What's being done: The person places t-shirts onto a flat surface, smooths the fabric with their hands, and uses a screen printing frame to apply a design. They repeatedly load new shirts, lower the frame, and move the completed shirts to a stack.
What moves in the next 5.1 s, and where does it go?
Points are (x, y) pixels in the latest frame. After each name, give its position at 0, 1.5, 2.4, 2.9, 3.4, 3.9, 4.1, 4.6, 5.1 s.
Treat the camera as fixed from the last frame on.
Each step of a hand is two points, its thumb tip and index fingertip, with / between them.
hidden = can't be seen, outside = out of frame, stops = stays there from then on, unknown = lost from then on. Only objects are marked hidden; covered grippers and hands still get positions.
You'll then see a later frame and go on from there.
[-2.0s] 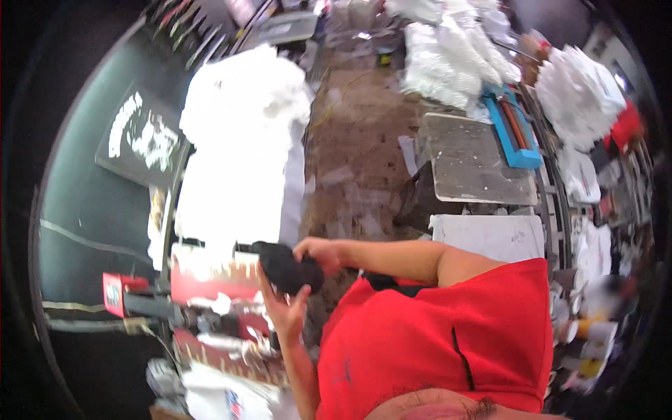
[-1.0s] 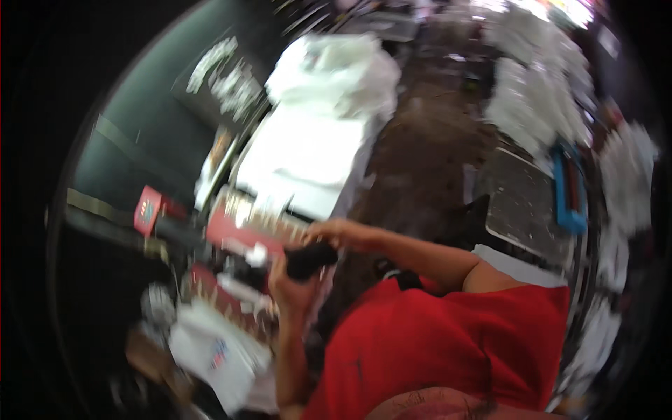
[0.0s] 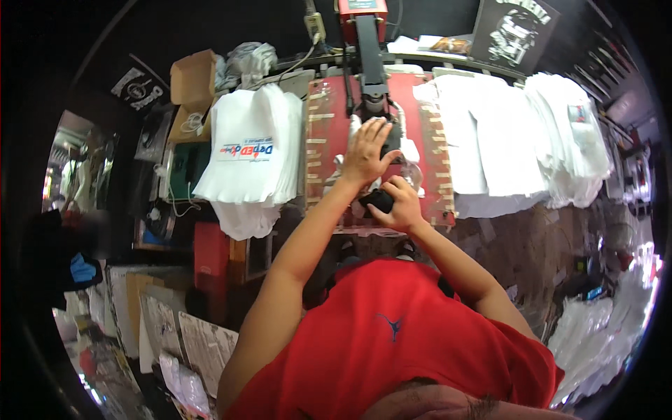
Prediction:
black cloth: (378, 199) (377, 209) (378, 198) (377, 210) (388, 194) (411, 266) (408, 268) (413, 265) (405, 180)
red heat press upper platen with handle: (378, 147) (381, 151) (385, 146) (381, 151) (388, 162) stops
white tote bag: (373, 231) (373, 231) (373, 231) (373, 231) (373, 231) (373, 231) (373, 231) (386, 222) (369, 210)
left hand: (399, 150)/(389, 121) (381, 120)/(350, 114) (382, 114)/(365, 119) (382, 106)/(357, 116) (346, 168)/(360, 176) (379, 269)/(375, 240) (389, 257)/(390, 226) (384, 247)/(383, 212) (389, 246)/(386, 213)
right hand: (373, 204)/(383, 190) (375, 222)/(370, 191) (370, 209)/(374, 186) (370, 215)/(379, 183) (379, 211)/(390, 171) (413, 283)/(403, 254) (408, 277)/(404, 253) (411, 274)/(406, 255) (398, 178)/(403, 163)

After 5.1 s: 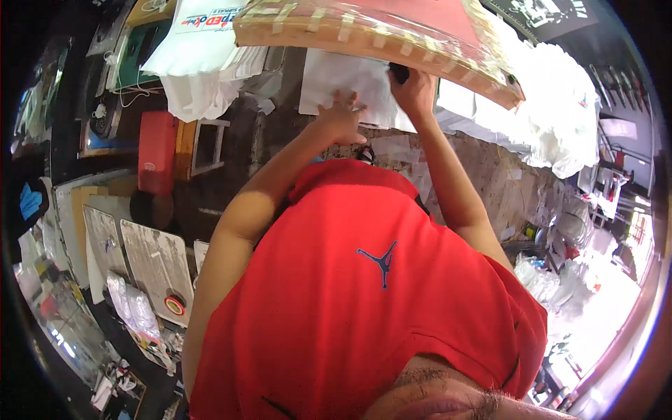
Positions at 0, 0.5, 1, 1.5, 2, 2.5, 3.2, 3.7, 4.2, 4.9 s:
black cloth: (399, 72) (406, 69) (407, 61) (371, 41) (344, 34) (331, 38) (411, 61) (387, 38) (309, 37) (327, 36)
white tote bag: (359, 86) (356, 74) (361, 55) (353, 45) (340, 41) (333, 38) (341, 43) (348, 41) (361, 41) (368, 46)
left hand: (362, 141)/(365, 104) (366, 146)/(366, 114) (365, 147)/(364, 114) (368, 145)/(365, 113) (371, 145)/(365, 113) (370, 151)/(366, 115) (368, 152)/(364, 117) (362, 144)/(356, 111) (325, 78)/(315, 65) (320, 56)/(327, 56)
right hand: (391, 68)/(402, 54) (396, 40)/(400, 34) (401, 40)/(406, 36) (368, 30)/(374, 30) (339, 24)/(347, 21) (324, 31)/(331, 25) (407, 54)/(413, 55) (381, 31)/(388, 27) (311, 33)/(316, 23) (322, 52)/(319, 35)

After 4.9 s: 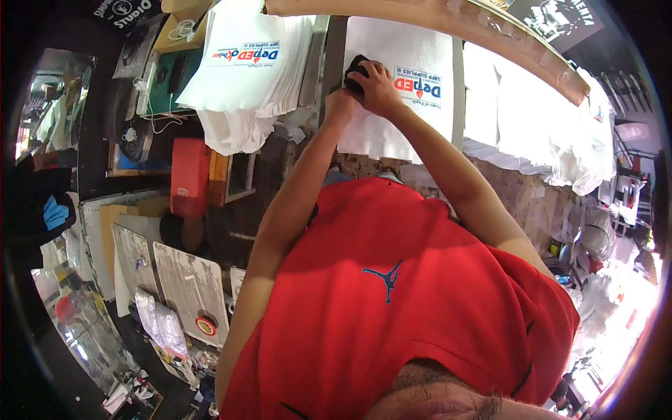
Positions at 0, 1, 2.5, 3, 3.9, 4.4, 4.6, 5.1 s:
black cloth: (357, 73) (487, 145) (484, 126) stops
white tote bag: (399, 86) (392, 90) (245, 42) (254, 48) (241, 59) stops
white tote bag: hidden (532, 113) hidden hidden (528, 118) (549, 128) (547, 160) (481, 152)
logo transfer film: (401, 82) (458, 113) hidden hidden hidden hidden hidden hidden
left hand: (351, 92)/(357, 92) (340, 147)/(327, 136) (196, 89)/(199, 96) (211, 90)/(190, 100) (393, 160)/(388, 157) (474, 180)/(467, 183) (508, 163)/(502, 167) (464, 163)/(465, 155)
right hand: (354, 89)/(349, 72) (480, 141)/(489, 134) (286, 82)/(286, 81) (273, 76)/(285, 70) (510, 147)/(517, 146) (572, 163)/(570, 157) (559, 216)/(561, 214) (489, 196)/(480, 186)

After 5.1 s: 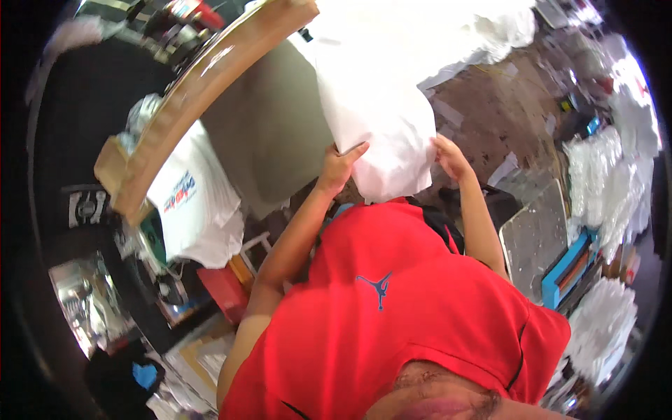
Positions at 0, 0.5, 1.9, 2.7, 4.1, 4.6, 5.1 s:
red heat press upper platen with handle: (197, 89) (197, 89) (197, 89) (197, 89) (215, 72) (254, 133) (253, 112)
white tote bag: (378, 115) (292, 145) (292, 127) (305, 145) (324, 185) stops
left hand: (365, 142)/(365, 133) (257, 177)/(256, 184) (305, 148)/(285, 123) (296, 138)/(263, 98) (76, 71)/(70, 66) (264, 148)/(272, 161) (296, 152)/(279, 130)
right hand: (432, 137)/(422, 134) (334, 135)/(339, 130) (331, 113)/(342, 106) (280, 118)/(277, 102) (293, 203)/(286, 196) (296, 139)/(298, 137) (288, 174)/(283, 162)

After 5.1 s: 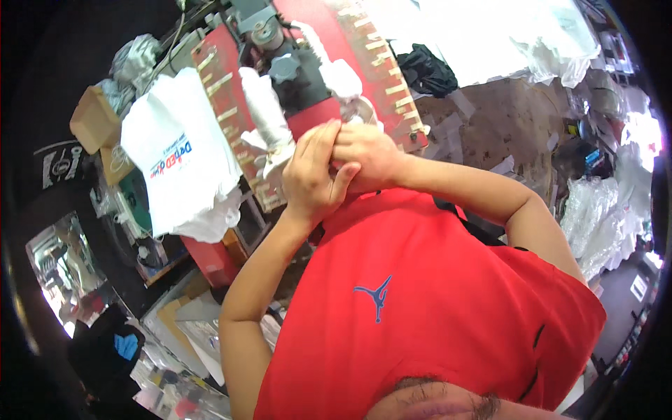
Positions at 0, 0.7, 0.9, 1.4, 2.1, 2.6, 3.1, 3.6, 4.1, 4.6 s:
red heat press upper platen with handle: (307, 89) (316, 72) (317, 72) (315, 81) (321, 84) (280, 62) stops
logo transfer film: hidden hidden (408, 28) (393, 19) (456, 55) (504, 224) (494, 231) (480, 181) (434, 158) (345, 117)
left hand: (362, 160)/(338, 120) (333, 160)/(321, 139) (323, 157)/(323, 143) (319, 160)/(320, 145) (349, 160)/(346, 154) (476, 236)/(512, 192) (483, 218)/(486, 205) (450, 207)/(454, 199) (430, 167)/(430, 151) (296, 141)/(299, 137)
right hand: (334, 172)/(331, 157) (398, 52)/(398, 50) (398, 40)/(399, 39) (379, 30)/(390, 31) (481, 52)/(485, 60) (509, 213)/(508, 213) (542, 232)/(544, 225) (523, 160)/(520, 154) (444, 144)/(441, 138) (390, 121)/(391, 106)

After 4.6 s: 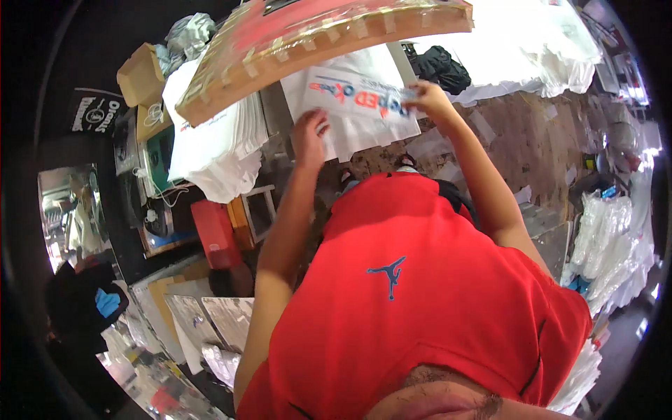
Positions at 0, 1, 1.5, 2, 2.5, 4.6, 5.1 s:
white tote bag: (352, 110) (337, 87) (338, 85) (336, 84) (335, 86) (340, 81) (341, 83)
logo transfer film: (362, 97) (335, 72) stops
left hand: (316, 108)/(319, 107) (356, 109)/(332, 84) stops
right hand: (402, 101)/(404, 90) (373, 49)/(375, 31) (373, 52)/(376, 33) (361, 104)/(373, 75) (362, 104)/(374, 77) unknown

